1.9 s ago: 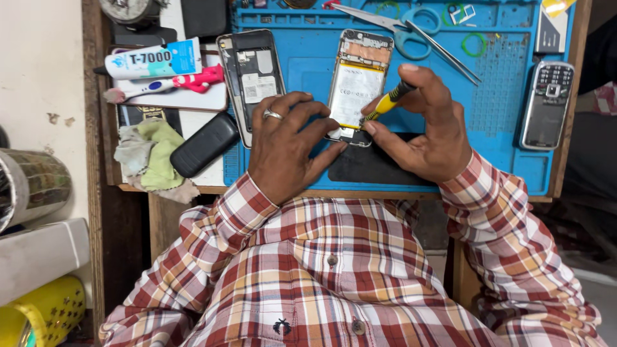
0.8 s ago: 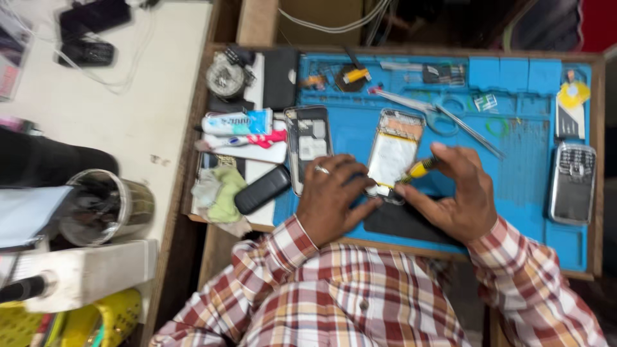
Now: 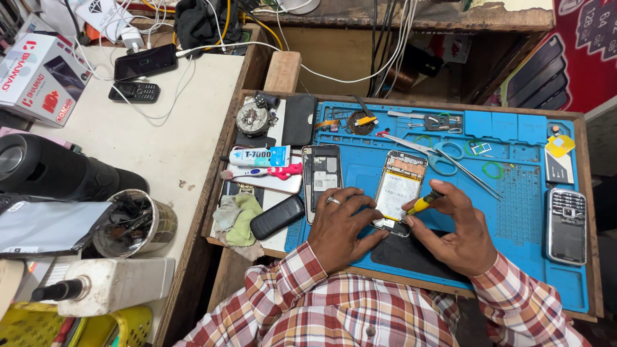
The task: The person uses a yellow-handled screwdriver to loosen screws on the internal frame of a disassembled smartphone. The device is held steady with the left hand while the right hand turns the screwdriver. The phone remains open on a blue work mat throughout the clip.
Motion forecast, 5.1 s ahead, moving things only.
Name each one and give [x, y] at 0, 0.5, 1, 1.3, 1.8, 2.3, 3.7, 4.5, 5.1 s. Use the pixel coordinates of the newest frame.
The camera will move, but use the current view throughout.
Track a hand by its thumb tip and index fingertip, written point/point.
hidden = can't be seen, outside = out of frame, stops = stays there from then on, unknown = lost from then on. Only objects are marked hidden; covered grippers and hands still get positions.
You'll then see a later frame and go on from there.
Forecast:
left hand: [385, 235]/[377, 219] [385, 236]/[377, 220] [385, 236]/[378, 220] [383, 240]/[377, 224] [384, 240]/[377, 223] [387, 243]/[384, 231] [389, 249]/[380, 233] [388, 244]/[374, 220] [386, 242]/[373, 221]
right hand: [410, 223]/[435, 180] [409, 223]/[429, 187] [411, 224]/[437, 182] [412, 223]/[439, 184] [410, 221]/[448, 181] [409, 222]/[449, 176] [405, 224]/[444, 179] [410, 216]/[449, 184] [403, 219]/[438, 187]

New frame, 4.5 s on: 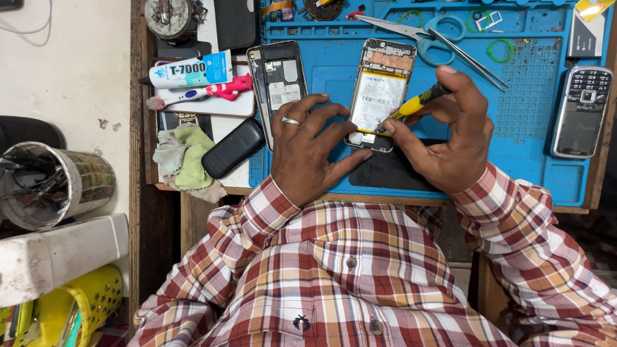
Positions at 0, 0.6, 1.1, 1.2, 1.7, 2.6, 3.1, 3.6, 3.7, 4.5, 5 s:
yellow and black screwdriver: [411, 106] [400, 111] [395, 103] [395, 102] [385, 108] [382, 108] [381, 107] [377, 113] [384, 105] [381, 112] [387, 108]
right hand: [391, 120]/[442, 69] [383, 125]/[427, 76] [379, 122]/[414, 73] [378, 118]/[415, 63] [370, 127]/[399, 81] [370, 128]/[389, 83] [371, 128]/[390, 78] [370, 133]/[386, 87] [368, 130]/[393, 78] [371, 133]/[389, 88] [372, 129]/[403, 80]

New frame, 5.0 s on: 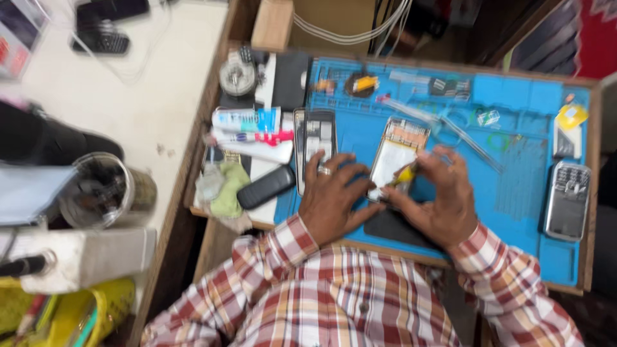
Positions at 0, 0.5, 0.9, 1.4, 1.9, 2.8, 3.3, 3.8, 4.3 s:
right hand: [389, 191]/[421, 156] [393, 180]/[429, 138] [393, 183]/[422, 142] [392, 186]/[412, 151] [390, 188]/[408, 157] [387, 185]/[416, 153] [390, 184]/[415, 147] [387, 188]/[412, 155] [392, 185]/[419, 149]

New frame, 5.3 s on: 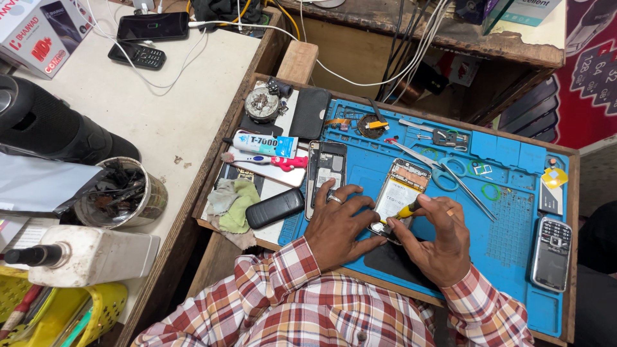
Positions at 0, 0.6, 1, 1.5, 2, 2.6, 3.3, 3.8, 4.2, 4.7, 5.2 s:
yellow and black screwdriver: [406, 211] [407, 212] [406, 213] [412, 213] [423, 208] [415, 213] [412, 213] [409, 215] [396, 227] stops
left hand: [383, 242]/[373, 222] [383, 243]/[372, 223] [383, 242]/[373, 222] [381, 246]/[372, 227] [381, 246]/[375, 232] [380, 245]/[371, 238] [380, 250]/[372, 223] stops
right hand: [393, 225]/[421, 197] [393, 223]/[423, 196] [393, 224]/[422, 198] [400, 223]/[435, 191] [403, 223]/[452, 189] [395, 227]/[441, 191] [395, 227]/[435, 194] [393, 231]/[431, 197] [385, 240]/[408, 218] [385, 237]/[408, 213] [383, 237]/[411, 213]

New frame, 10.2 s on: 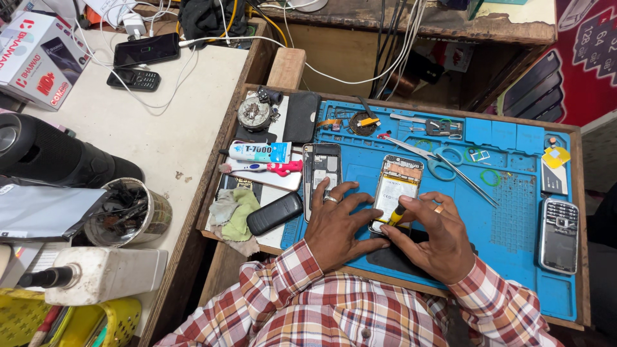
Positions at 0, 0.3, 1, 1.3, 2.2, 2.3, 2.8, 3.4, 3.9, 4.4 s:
yellow and black screwdriver: [395, 217] [393, 219] [403, 213] [400, 218] [422, 196] [422, 196] [423, 199] [399, 198] stops
left hand: [385, 247]/[378, 218] [386, 246]/[378, 217] [385, 248]/[378, 219] [384, 250]/[378, 221] [381, 241]/[377, 234] [381, 240]/[376, 234] [383, 245]/[372, 221] [384, 243]/[368, 210] stops
right hand: [386, 233]/[403, 199] [384, 240]/[401, 203] [391, 231]/[418, 190] [395, 233]/[413, 197] [403, 215]/[449, 170] [402, 215]/[448, 172] [404, 214]/[447, 176] [390, 209]/[421, 176] [387, 212]/[418, 183] [389, 212]/[418, 181]

